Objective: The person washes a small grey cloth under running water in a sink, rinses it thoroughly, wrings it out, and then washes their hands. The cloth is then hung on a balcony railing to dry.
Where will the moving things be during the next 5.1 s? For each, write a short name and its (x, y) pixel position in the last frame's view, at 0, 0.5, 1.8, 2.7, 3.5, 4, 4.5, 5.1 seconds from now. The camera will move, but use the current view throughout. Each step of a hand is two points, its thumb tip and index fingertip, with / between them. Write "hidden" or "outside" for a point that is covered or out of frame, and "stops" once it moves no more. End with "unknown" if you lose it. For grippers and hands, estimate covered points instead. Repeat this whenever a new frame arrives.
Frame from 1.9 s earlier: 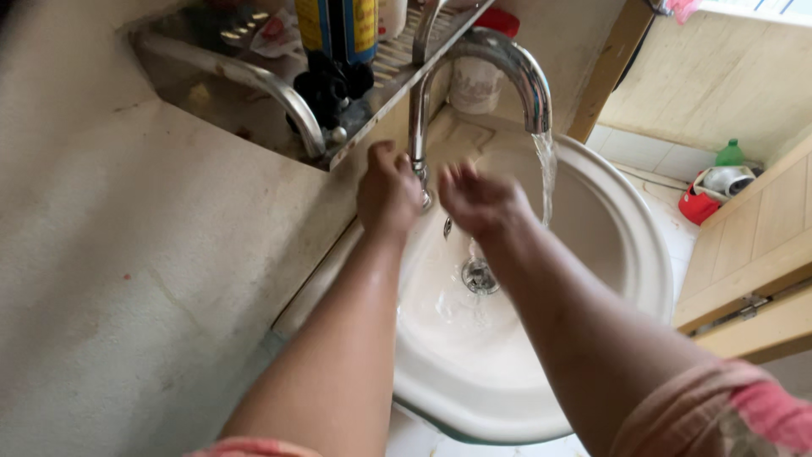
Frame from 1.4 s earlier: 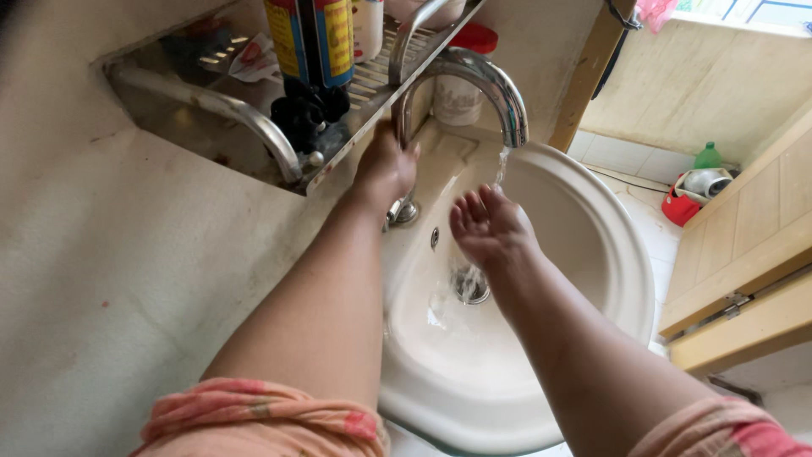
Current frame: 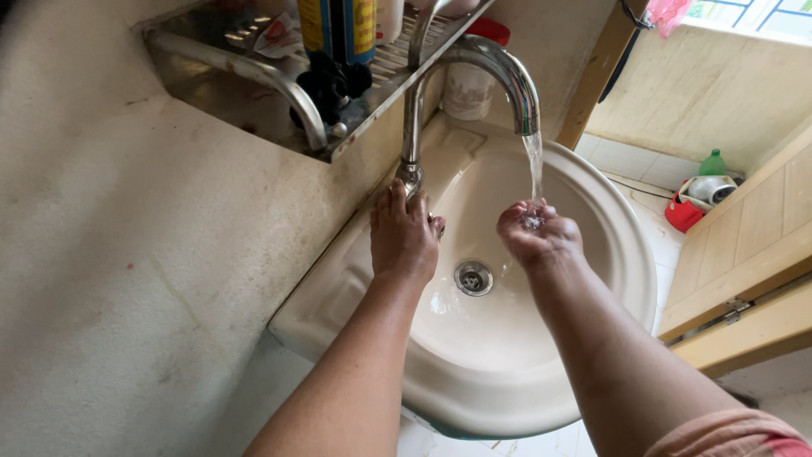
chrome tap lever handle: (398, 190) (380, 199) stops
left hand: (439, 214)/(418, 188) (425, 140)/(401, 119) (392, 245)/(362, 217) (484, 266)/(479, 264) (466, 290)/(451, 264) (420, 246)/(387, 211) (407, 242)/(373, 212) (407, 251)/(368, 216)
right hand: (539, 212)/(540, 204) (463, 87)/(456, 66) (494, 213)/(488, 219) (528, 267)/(519, 267) (561, 270)/(584, 229) (553, 249)/(605, 217) (519, 164)/(560, 128) (430, 152)/(424, 132)

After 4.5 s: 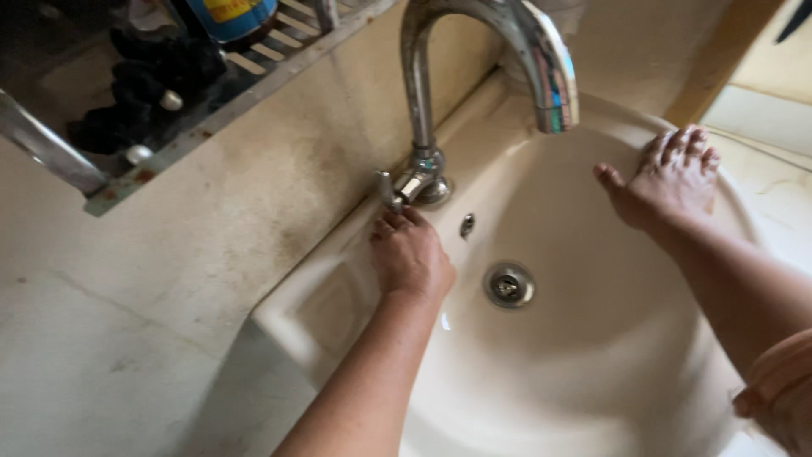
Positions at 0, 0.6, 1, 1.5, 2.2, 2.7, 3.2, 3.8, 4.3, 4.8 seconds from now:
left hand: (433, 247)/(399, 206) (430, 259)/(393, 211) (433, 255)/(395, 210) (434, 246)/(398, 208) (446, 272)/(422, 197) (455, 336)/(470, 301) outside/(461, 388) outside/(603, 360) (601, 320)/(550, 243) (685, 444)/(624, 391)
right hand: (601, 169)/(673, 126) (488, 138)/(487, 111) (458, 172)/(457, 147) (457, 240)/(435, 209) (550, 353)/(549, 301) (611, 366)/(616, 338) (620, 377)/(619, 365) (735, 370)/(707, 331) (724, 382)/(745, 343) (792, 270)/(692, 250)

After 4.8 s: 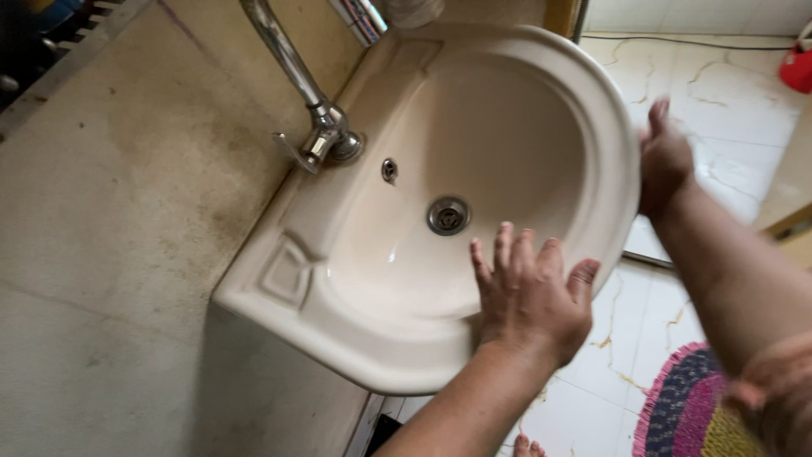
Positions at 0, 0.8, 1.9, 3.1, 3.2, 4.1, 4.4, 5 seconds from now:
left hand: (590, 259)/(547, 244) (581, 269)/(553, 253) (618, 108)/(549, 98) (612, 132)/(562, 107) (609, 129)/(575, 125) (342, 232)/(352, 250) (275, 251)/(305, 268) (284, 280)/(242, 257)
right hand: (659, 98)/(585, 112) (493, 201)/(465, 175) (565, 79)/(523, 109) (486, 108)/(470, 73) (503, 107)/(491, 71) (467, 321)/(536, 274) (306, 355)/(337, 290) (406, 225)/(401, 195)

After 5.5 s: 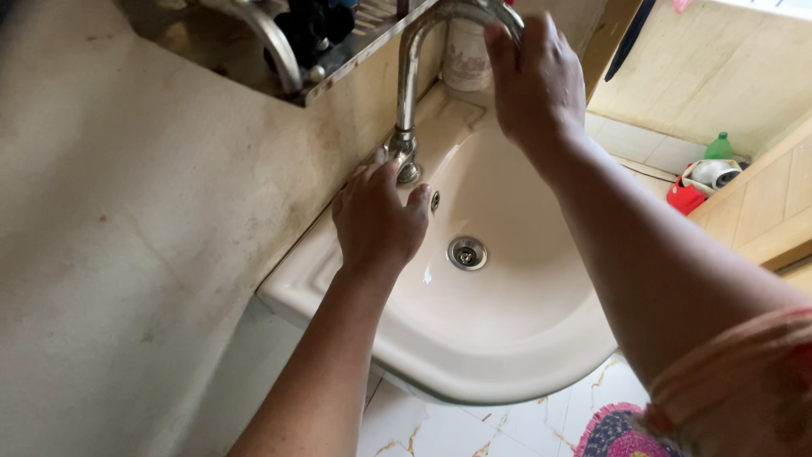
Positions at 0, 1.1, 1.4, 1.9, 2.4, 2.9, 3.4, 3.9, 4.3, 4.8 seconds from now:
chrome tap lever handle: (379, 160) (383, 182) (390, 177) (372, 174) (372, 174) (372, 174) (372, 174) (387, 153) (382, 156) (376, 160)
left hand: (421, 190)/(392, 164) (422, 117)/(409, 119) (407, 129)/(408, 140) (414, 180)/(415, 193) (462, 259)/(463, 240) (474, 254)/(460, 207) (433, 213)/(418, 191) (387, 142)/(372, 136) (377, 166)/(355, 136) (370, 172)/(343, 141)
right hand: (499, 39)/(519, 36) (503, 65)/(504, 109) (534, 51)/(503, 111) (478, 174)/(472, 210) (501, 229)/(514, 219) (540, 115)/(530, 101) (498, 43)/(483, 94) (512, 8)/(513, 101) (504, 10)/(510, 102) (529, 64)/(540, 122)

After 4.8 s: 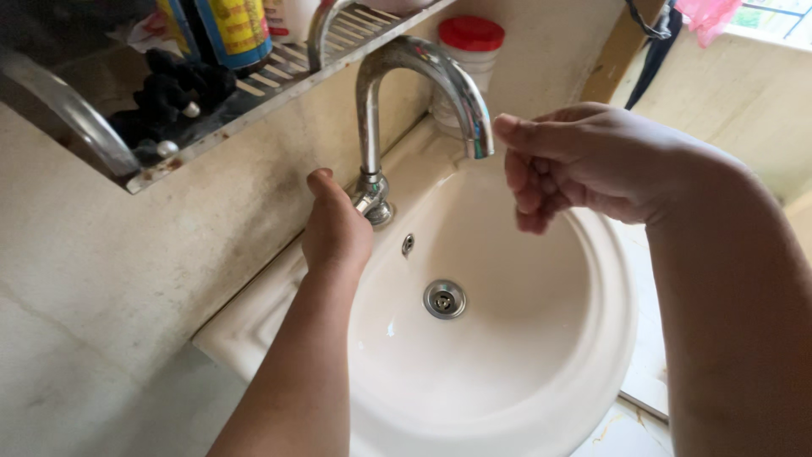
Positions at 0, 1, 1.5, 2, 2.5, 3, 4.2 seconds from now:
chrome tap lever handle: (355, 201) (341, 242) stops
left hand: (351, 211)/(325, 177) (334, 340)/(332, 331) (326, 392)/(317, 368) (327, 399)/(326, 365) outside/(331, 435) outside outside
right hand: (508, 117)/(521, 179) (520, 395)/(525, 384) (524, 443)/(517, 435) (523, 444)/(516, 435) outside/(502, 429) outside/(500, 429) outside

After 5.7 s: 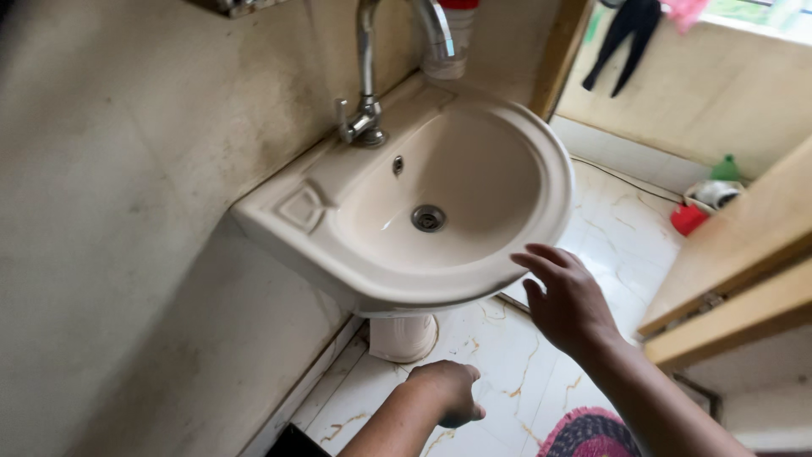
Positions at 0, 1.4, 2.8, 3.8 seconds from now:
left hand: (481, 418)/(472, 375) (490, 366)/(456, 360) (516, 379)/(489, 386) (554, 384)/(524, 391)
right hand: (527, 280)/(515, 258) (581, 242)/(564, 231) (554, 190)/(539, 193) (547, 190)/(538, 195)

